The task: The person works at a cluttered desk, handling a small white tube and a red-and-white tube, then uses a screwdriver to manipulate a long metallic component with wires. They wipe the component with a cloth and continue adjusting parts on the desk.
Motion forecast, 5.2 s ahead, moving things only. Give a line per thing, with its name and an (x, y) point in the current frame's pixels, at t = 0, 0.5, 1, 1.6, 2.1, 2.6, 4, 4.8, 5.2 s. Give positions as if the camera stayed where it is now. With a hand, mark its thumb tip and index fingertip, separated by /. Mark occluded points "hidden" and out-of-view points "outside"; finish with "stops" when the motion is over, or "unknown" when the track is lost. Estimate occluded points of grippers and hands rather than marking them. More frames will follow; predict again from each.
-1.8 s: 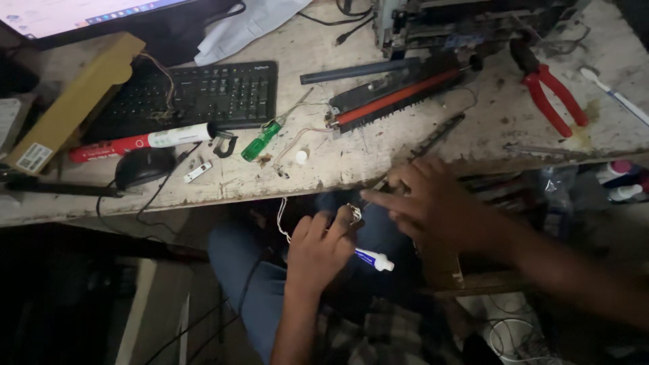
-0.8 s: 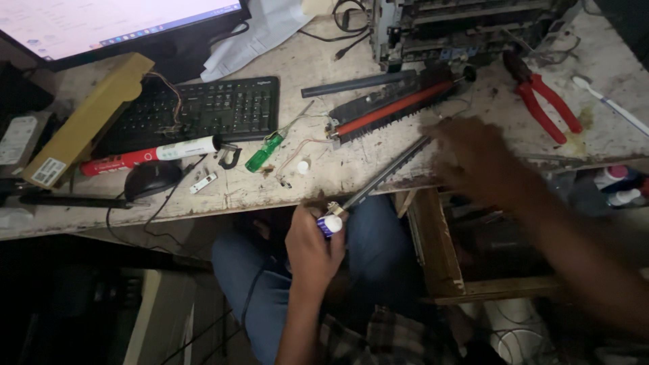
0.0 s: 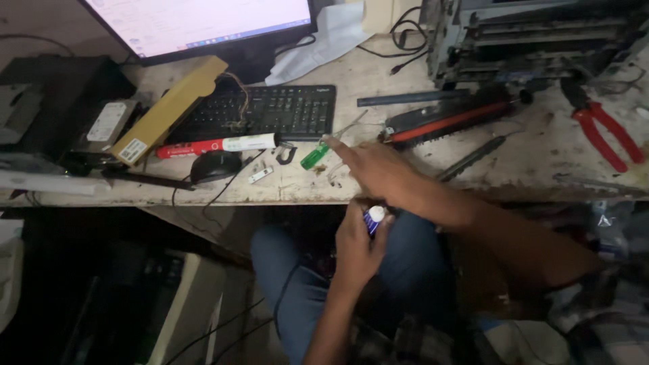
small blue-and-white tube: (373, 218) (375, 229) (371, 229) (381, 223) (389, 218) (400, 206) hidden hidden hidden
small white cap: (361, 187) (379, 217) (380, 216) (391, 208) hidden hidden hidden hidden hidden
long metallic bar with white wires: (451, 171) (463, 177) (466, 175) (474, 170) (475, 166) (493, 156) (448, 171) (458, 177) (458, 182)
long red-and-white tube: (218, 146) (218, 146) (218, 146) (218, 146) (218, 146) (218, 146) (218, 146) outside (582, 206)
left hand: (390, 217)/(372, 203) (391, 231)/(372, 222) (385, 228)/(366, 222) (394, 224)/(376, 216) (399, 220)/(381, 199) (403, 214)/(385, 204) (381, 209)/(377, 190) (405, 207)/(396, 185) (413, 215)/(396, 194)
right hand: (351, 174)/(325, 131) (386, 224)/(357, 173) (387, 224)/(353, 192) (392, 221)/(366, 187) (397, 215)/(362, 188) (404, 184)/(380, 155) (276, 162)/(248, 129) (625, 78)/(648, 33) (539, 189)/(539, 128)

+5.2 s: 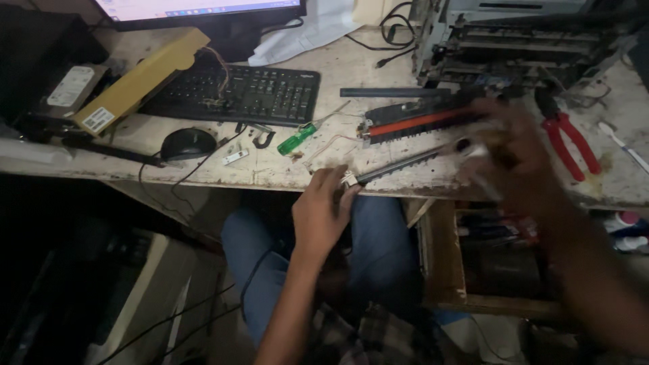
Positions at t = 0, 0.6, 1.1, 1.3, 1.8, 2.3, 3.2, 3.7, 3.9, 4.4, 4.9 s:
long metallic bar with white wires: (408, 161) (424, 166) stops
long red-and-white tube: (487, 177) (478, 207) (480, 226) (476, 234) (471, 235) (466, 226) (464, 226) (464, 232) (462, 229) stops
thin metal tool: (554, 186) (554, 186) (554, 186) (554, 186) (554, 186) (554, 186) (554, 186) (554, 186) (554, 186) (543, 181) (538, 179)
left hand: (358, 188)/(344, 167) (399, 223)/(401, 204) (415, 244)/(399, 216) (412, 248)/(394, 223) (410, 247)/(392, 227) (403, 245)/(386, 226) (397, 245)/(381, 225) (397, 252)/(396, 219) (398, 240)/(396, 216) (387, 233)/(384, 215) (388, 232)/(386, 215)
right hand: (469, 167)/(477, 111) (417, 223)/(409, 162) (402, 250)/(393, 179) (397, 253)/(387, 182) (397, 253)/(387, 179) (393, 251)/(381, 181) (420, 241)/(395, 177) (411, 246)/(396, 183) (402, 254)/(400, 171) (565, 196)/(562, 169) (536, 189)/(538, 161)

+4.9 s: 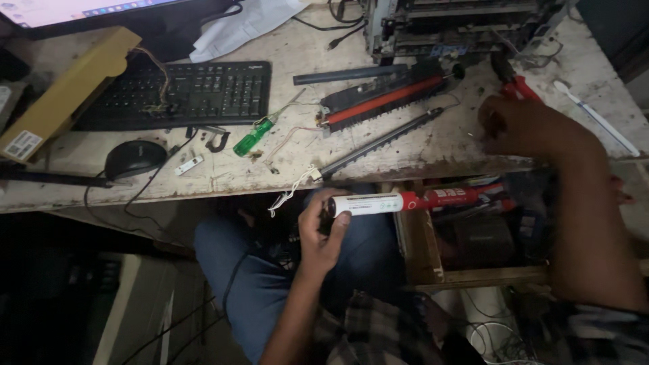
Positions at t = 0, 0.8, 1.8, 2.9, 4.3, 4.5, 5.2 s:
long red-and-white tube: (414, 200) (335, 247) (359, 250) (331, 245) (293, 242) (290, 241) (289, 238)
thin metal tool: (487, 139) (433, 115) hidden hidden hidden hidden hidden
left hand: (346, 212)/(343, 195) (333, 218)/(343, 197) (350, 201)/(365, 186) (337, 206)/(328, 207) (290, 197)/(268, 180) (287, 195)/(265, 178) (288, 191)/(267, 177)
right hand: (489, 149)/(489, 122) (450, 112)/(446, 86) (402, 143)/(404, 93) (425, 143)/(418, 100) (537, 76)/(566, 27) (476, 91)/(496, 43) (459, 84)/(474, 42)

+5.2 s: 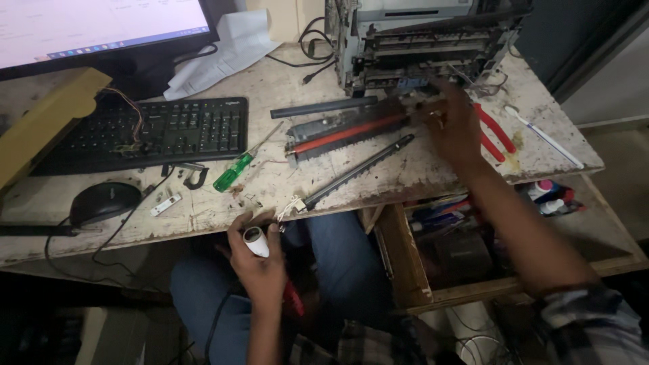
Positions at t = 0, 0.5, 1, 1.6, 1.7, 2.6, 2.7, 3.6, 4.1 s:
long red-and-white tube: (277, 274) (276, 273) (276, 273) (276, 272) (276, 272) (274, 276) (274, 276) (262, 271) (237, 226)
black fuser assembly with red roller: (348, 131) (346, 136) (343, 133) (340, 131) (342, 131) (336, 134) (336, 134) (333, 141) (337, 141)
left hand: (273, 226)/(252, 213) (272, 225)/(252, 213) (272, 225)/(252, 214) (270, 227)/(251, 216) (270, 226)/(251, 216) (269, 228)/(251, 218) (269, 228)/(253, 218) (271, 223)/(256, 210) (288, 163)/(264, 129)
right hand: (424, 116)/(433, 80) (432, 107)/(448, 67) (423, 109)/(409, 77) (415, 118)/(413, 79) (410, 114)/(411, 74) (408, 104)/(414, 81) (406, 104)/(412, 85) (409, 113)/(403, 104) (404, 116)/(399, 99)

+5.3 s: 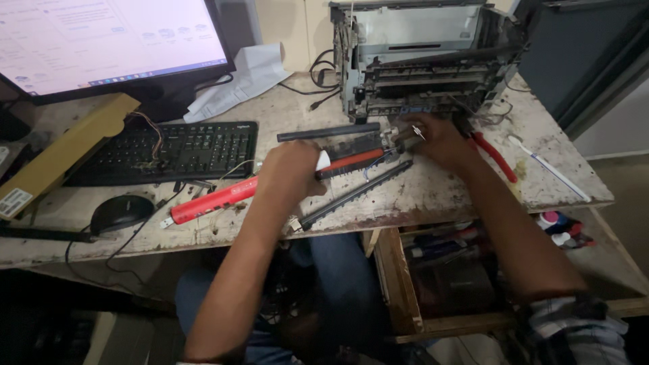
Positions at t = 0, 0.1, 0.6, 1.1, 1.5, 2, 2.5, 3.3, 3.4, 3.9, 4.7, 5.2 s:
long red-and-white tube: (248, 189) (247, 187) (241, 171) (235, 176) (256, 183) (243, 193) (321, 288) (326, 292) (329, 293) (321, 276) (314, 288) (322, 296)
black fuser assembly with red roller: (335, 159) (334, 159) (336, 134) (332, 145) (341, 154) (336, 150) (328, 160) stops
small black plastic part: hidden hidden hidden hidden hidden hidden (353, 242) (357, 260) (358, 262) (338, 240) (347, 263) (353, 268)
wooden desk drawer: (502, 274) (502, 274) (502, 274) (502, 274) (502, 274) (502, 274) (502, 274) (502, 274) (502, 274) (502, 274) (502, 274) (497, 256)
left hand: (317, 191)/(311, 165) (317, 192)/(308, 165) (315, 171)/(297, 145) (309, 178)/(293, 149) (323, 188)/(316, 159) (316, 162)/(301, 137) (353, 262)/(334, 240) (354, 277)/(354, 246) (357, 279)/(356, 248) (336, 250)/(333, 232) (345, 271)/(339, 253) (355, 280)/(350, 258)
right hand: (409, 149)/(398, 120) (413, 154)/(401, 122) (421, 147)/(409, 123) (382, 153)/(391, 109) (422, 114)/(453, 70) (370, 156)/(386, 95) (371, 238)/(370, 182) (362, 276)/(359, 198) (362, 280)/(354, 201) (364, 268)/(357, 204) (463, 187)/(498, 159) (446, 193)/(476, 171)

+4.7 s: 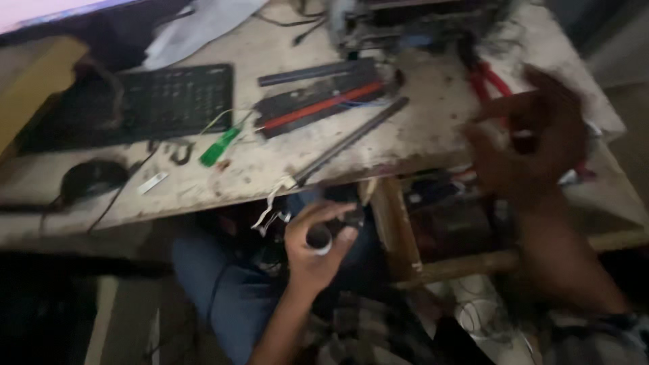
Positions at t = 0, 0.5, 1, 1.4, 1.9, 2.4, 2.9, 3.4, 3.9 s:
long red-and-white tube: (319, 245) (329, 253) (331, 250) (316, 251) (329, 248) (339, 234) (343, 238) (352, 243) (343, 244)
small black plastic part: (352, 218) (359, 224) (358, 225) (343, 222) (353, 212) (370, 207) (374, 211) (377, 213) hidden
blue checked cloth: hidden (434, 252) (434, 252) (434, 252) (420, 263) (403, 306) (372, 298) (392, 268) (388, 270)
wooden desk drawer: (492, 215) (510, 200) (488, 172) (487, 183) stops
left hand: (350, 226)/(343, 209) (362, 235)/(355, 213) (361, 236)/(355, 215) (345, 233)/(339, 213) (355, 226)/(348, 204) (373, 220)/(362, 201) (376, 219)/(363, 203) (374, 222)/(370, 203) (385, 244)/(383, 219)
right hand: (478, 129)/(524, 93) (456, 136)/(490, 109) (434, 107)/(445, 99) (392, 246)/(401, 228) (404, 232)/(404, 224) (389, 207)/(423, 173) (391, 210)/(418, 192) (391, 212)/(421, 204) (390, 202)/(426, 185)

